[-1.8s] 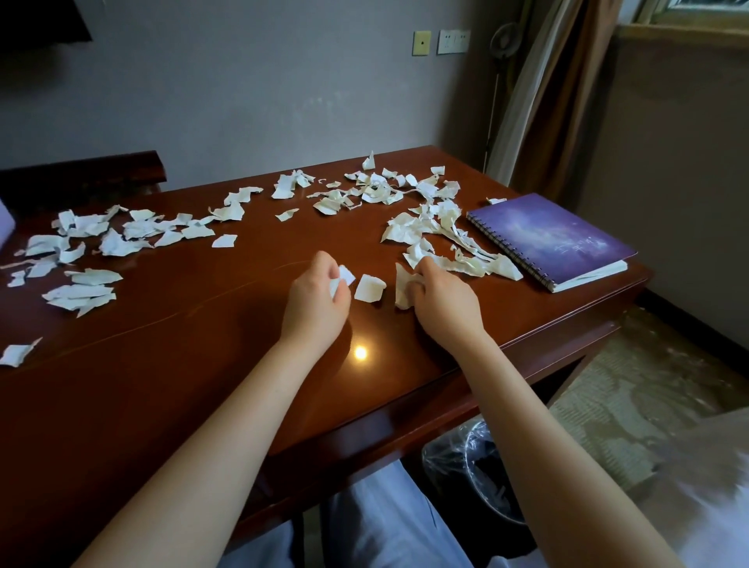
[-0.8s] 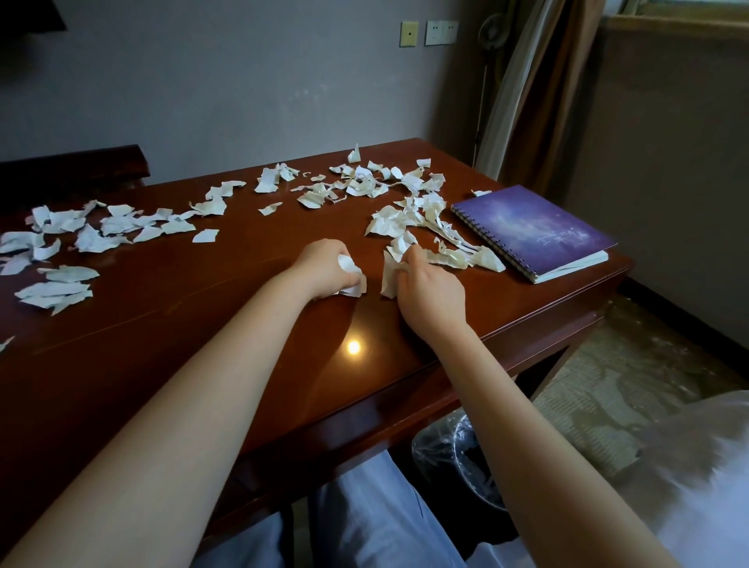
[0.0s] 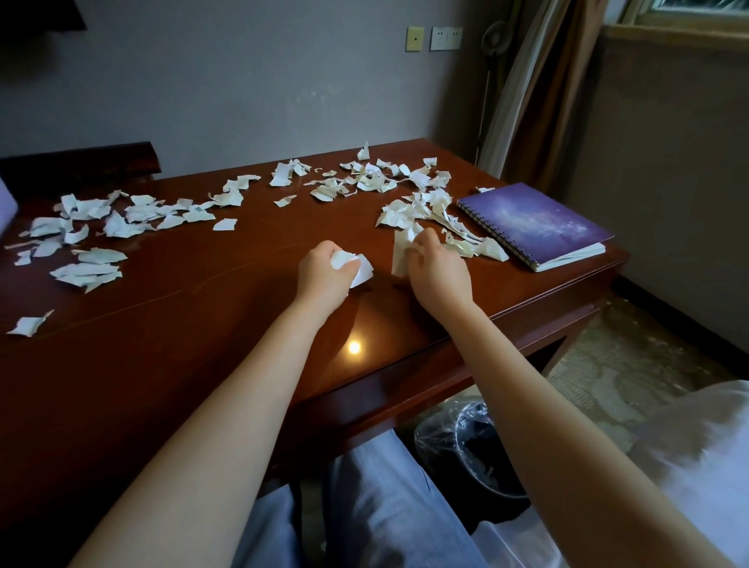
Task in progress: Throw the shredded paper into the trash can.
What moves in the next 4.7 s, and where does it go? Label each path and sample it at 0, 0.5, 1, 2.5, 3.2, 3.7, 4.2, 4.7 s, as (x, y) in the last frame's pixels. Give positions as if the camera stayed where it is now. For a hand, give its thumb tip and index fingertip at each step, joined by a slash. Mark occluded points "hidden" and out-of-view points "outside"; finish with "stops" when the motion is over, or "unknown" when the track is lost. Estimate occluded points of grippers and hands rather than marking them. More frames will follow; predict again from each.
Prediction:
small bunch of white paper scraps: (352, 267) (425, 263) (553, 335) (515, 414) hidden hidden hidden hidden
small bunch of cream paper scraps: (405, 249) (487, 240) (598, 323) hidden hidden hidden hidden hidden
left hand: (353, 255)/(345, 258) (427, 254)/(421, 258) (558, 325)/(553, 333) (516, 410)/(512, 413) (521, 408)/(505, 413) (525, 398)/(529, 401) (548, 376)/(555, 376) (472, 246)/(482, 246)
right hand: (415, 243)/(417, 241) (489, 233)/(485, 241) (592, 320)/(585, 324) (534, 428)/(517, 435) (539, 426)/(521, 436) (536, 407)/(524, 407) (571, 361)/(567, 357) (515, 244)/(507, 238)

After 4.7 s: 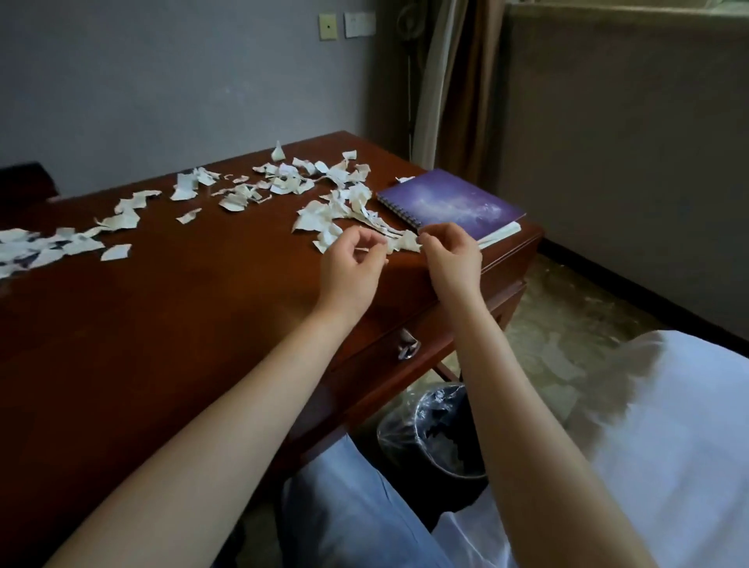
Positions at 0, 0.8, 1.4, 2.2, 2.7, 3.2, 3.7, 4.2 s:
bunch of crumpled paper scraps: (316, 219) (328, 227) (327, 240) (314, 242) (328, 239) (299, 222) (305, 241) (319, 254)
bunch of long torn paper strips: (392, 237) (377, 232) (367, 243) (382, 234) (373, 229) (376, 227) (376, 258) (384, 275)
left hand: (380, 244)/(388, 244) (351, 238)/(331, 201) (321, 235)/(320, 231) (311, 235)/(300, 220) (316, 228)/(306, 217) (289, 215)/(276, 203) (296, 234)/(287, 236) (312, 244)/(304, 248)
right hand: (426, 235)/(418, 229) (379, 232)/(384, 237) (355, 236)/(359, 221) (372, 212)/(374, 226) (362, 220)/(364, 228) (365, 223)/(370, 226) (359, 264)/(388, 262) (381, 263)/(418, 258)

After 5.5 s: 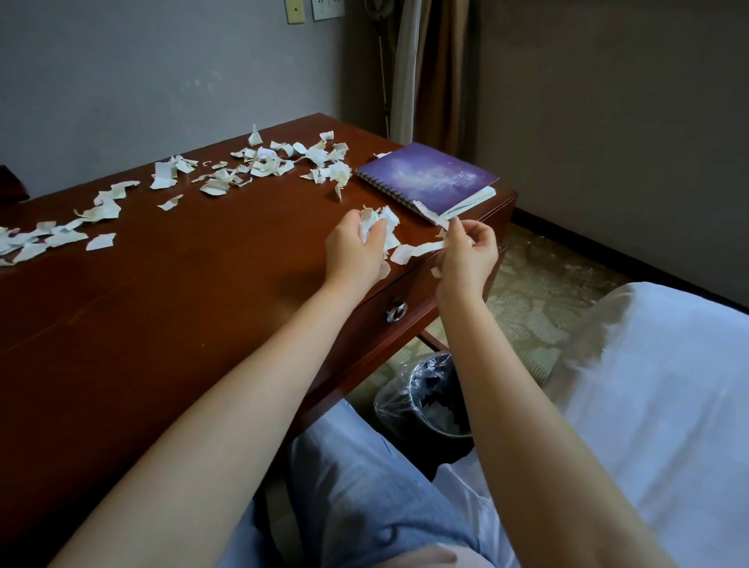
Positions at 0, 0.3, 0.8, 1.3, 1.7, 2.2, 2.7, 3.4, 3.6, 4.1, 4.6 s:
bunch of crumpled paper scraps: (380, 228) (459, 253) (469, 325) (452, 349) (453, 353) (471, 364) hidden hidden hidden hidden hidden
bunch of long torn paper strips: (432, 238) (489, 265) (487, 346) (470, 382) hidden hidden hidden hidden hidden hidden hidden
left hand: (380, 217)/(373, 230) (462, 246)/(453, 252) (467, 320)/(452, 320) (454, 341)/(440, 340) (454, 344)/(440, 342) (469, 362)/(469, 368) (463, 358)/(459, 364) (476, 294)/(489, 290) (466, 255)/(479, 253) (415, 262)/(414, 239) (365, 233)/(367, 240)
right hand: (452, 220)/(455, 228) (500, 267)/(505, 271) (503, 345)/(503, 345) (486, 384)/(483, 381) (485, 372)/(473, 389) (487, 370)/(471, 380) (483, 369)/(473, 375) (483, 300)/(478, 298) (468, 271)/(470, 270) (459, 251)/(455, 245) (422, 218)/(411, 215)

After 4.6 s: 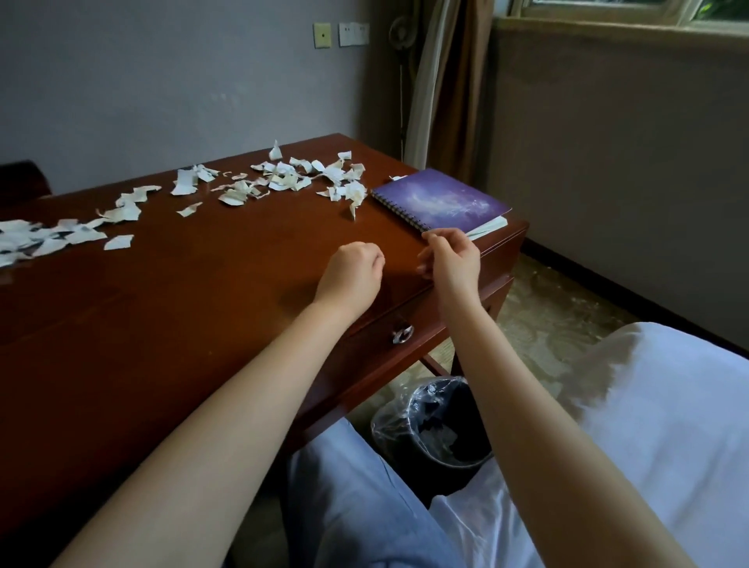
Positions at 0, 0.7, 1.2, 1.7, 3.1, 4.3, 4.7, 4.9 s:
bunch of white paper shreds: (287, 179) (287, 179) (297, 178) (292, 179) (269, 158) (502, 304) (495, 330) (493, 343)
small wad of paper shreds: (350, 193) (332, 187) (329, 193) (338, 189) (349, 172) (527, 312) (514, 351) (505, 367)
thin twisted paper strip: hidden hidden hidden hidden (276, 207) (356, 274) stops
left hand: (376, 252)/(378, 260) (282, 187)/(289, 191) (308, 178)/(278, 172) (283, 179)/(278, 183) (280, 152)/(257, 170) (516, 299)/(489, 308) (505, 331)/(485, 337) (500, 345)/(483, 346)
right hand: (434, 242)/(423, 239) (323, 181)/(347, 166) (332, 188)/(331, 196) (324, 177)/(336, 175) (330, 165)/(335, 172) (520, 308)/(521, 317) (509, 344)/(512, 351) (500, 360)/(501, 363)

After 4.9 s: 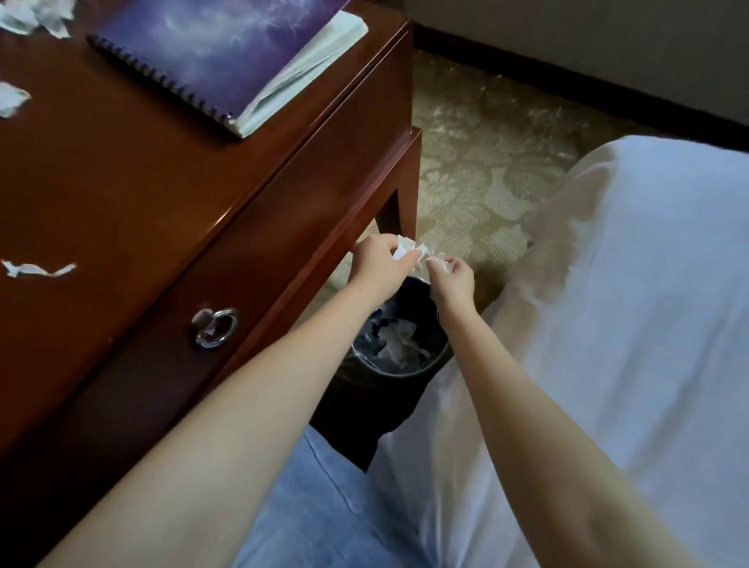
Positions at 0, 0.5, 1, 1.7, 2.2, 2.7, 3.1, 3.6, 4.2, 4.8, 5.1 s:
bunch of white paper shreds: (408, 249) (393, 280) hidden hidden hidden hidden hidden hidden hidden hidden hidden
small wad of paper shreds: (440, 262) (424, 292) (419, 299) hidden hidden hidden hidden hidden hidden hidden hidden
thin twisted paper strip: (37, 269) (37, 269) (37, 269) (37, 269) (37, 269) (37, 269) (51, 268) outside hidden hidden hidden
bunch of torn white paper pieces: (33, 12) (33, 12) (33, 12) (33, 12) (33, 12) (33, 12) (33, 12) (33, 12) (45, 6) (2, 35) outside
left hand: (420, 248)/(392, 263) (394, 288)/(387, 298) (398, 291)/(391, 300) (385, 287)/(382, 296) (367, 234)/(378, 227) outside/(4, 170) (29, 261)/(25, 243) outside outside outside outside
right hand: (430, 259)/(432, 265) (414, 295)/(424, 303) (412, 306)/(413, 314) (408, 287)/(402, 288) (400, 207)/(397, 202) (140, 117)/(88, 94) (8, 128)/outside outside outside (11, 35)/(23, 29) outside

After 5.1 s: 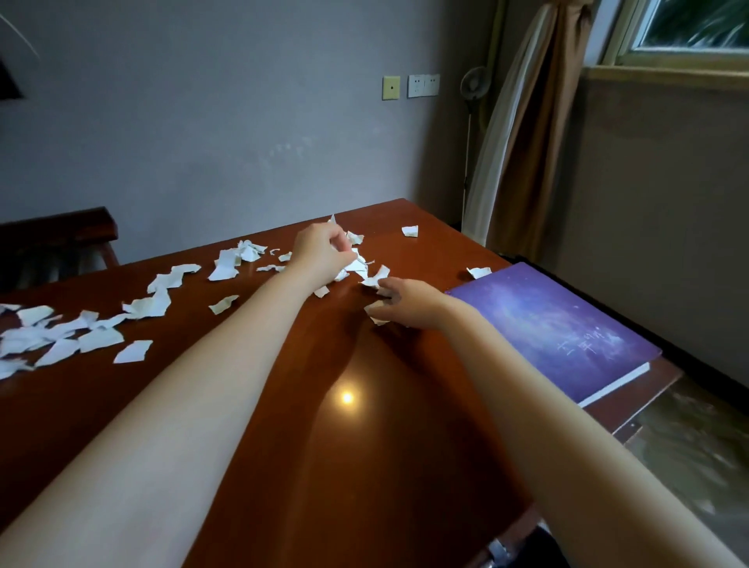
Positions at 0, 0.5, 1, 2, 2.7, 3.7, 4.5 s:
bunch of torn white paper pieces: (355, 266) (325, 297) (381, 274) (365, 276) (400, 262) (395, 267) (396, 269)
few small white paper scraps: (378, 314) (367, 316) (420, 284) (423, 281) hidden hidden hidden
small curled paper scrap: (479, 272) (479, 272) (479, 272) (479, 272) (479, 272) (479, 272) (457, 255)
left hand: (351, 252)/(349, 253) (322, 284)/(313, 280) (390, 271)/(381, 267) (369, 265)/(359, 253) (402, 253)/(391, 246) (397, 260)/(384, 251) (397, 255)/(390, 244)
right hand: (367, 307)/(377, 284) (368, 318)/(356, 310) (411, 285)/(411, 270) (409, 287)/(420, 270) (448, 255)/(442, 240) (479, 240)/(480, 252) (452, 246)/(454, 253)

